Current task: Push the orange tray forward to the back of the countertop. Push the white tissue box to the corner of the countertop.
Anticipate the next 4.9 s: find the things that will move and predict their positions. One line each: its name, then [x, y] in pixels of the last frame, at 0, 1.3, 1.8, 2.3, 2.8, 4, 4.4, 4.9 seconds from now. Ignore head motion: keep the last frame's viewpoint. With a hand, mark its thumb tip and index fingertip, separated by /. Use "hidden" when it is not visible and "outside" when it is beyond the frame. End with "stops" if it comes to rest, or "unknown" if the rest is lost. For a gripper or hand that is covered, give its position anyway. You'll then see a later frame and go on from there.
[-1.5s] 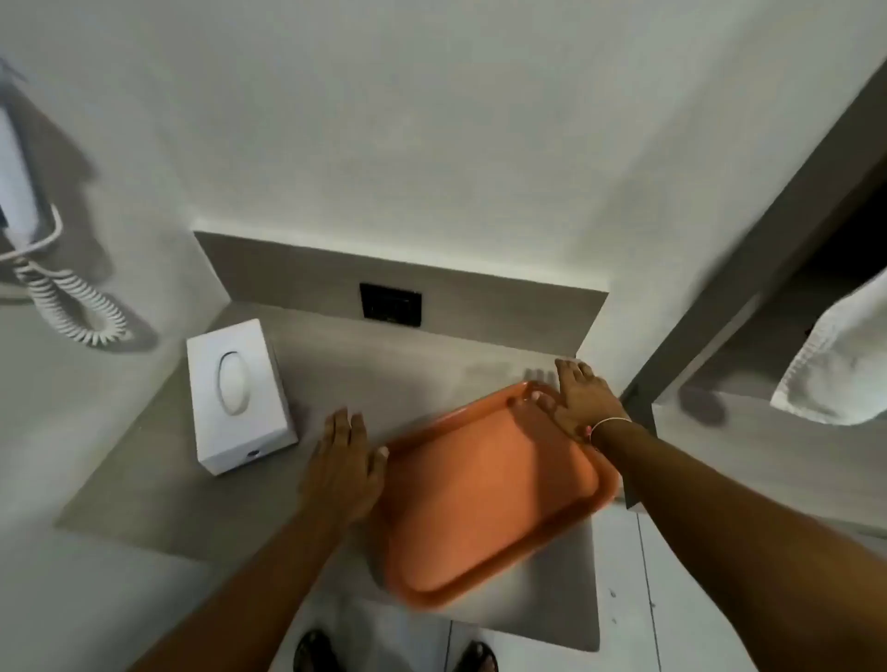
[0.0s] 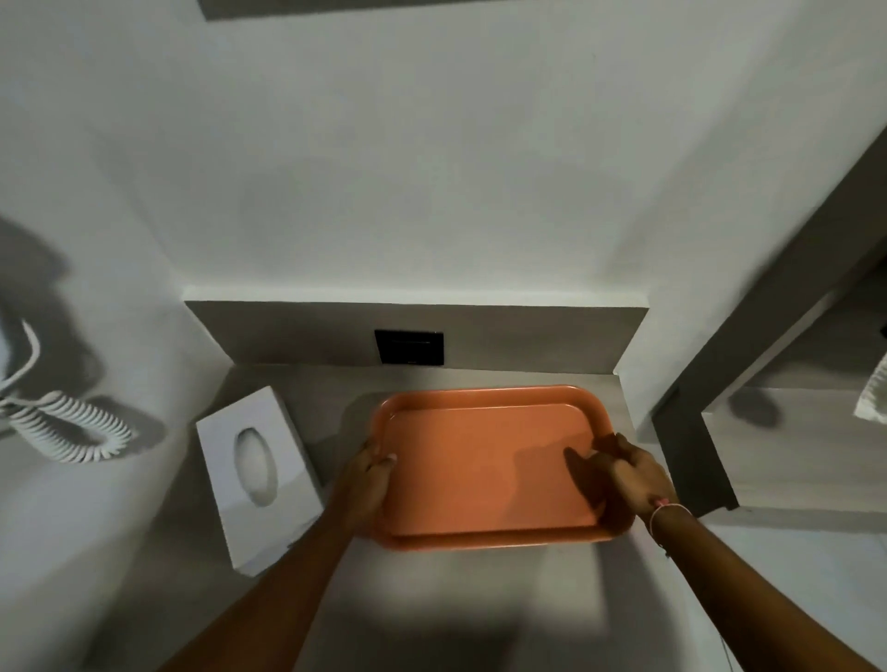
orange plastic tray: [496, 467] [490, 441] [491, 428] stops
white tissue box: [259, 475] [259, 475] [259, 475] [259, 475] [260, 472] [232, 427] [206, 423] [208, 416]
left hand: [392, 460]/[389, 448] [409, 541]/[396, 493] [414, 521]/[401, 473] [271, 507]/[250, 469] [241, 501]/[219, 472] [205, 423]/[179, 434] [188, 536]/[160, 512] [194, 561]/[169, 539]
right hand: [592, 454]/[592, 458] [543, 536]/[565, 488] [544, 516]/[566, 473] [344, 496]/[355, 437] [277, 471]/[280, 427] [239, 450]/[259, 404] [242, 525]/[227, 478] [238, 527]/[220, 482]

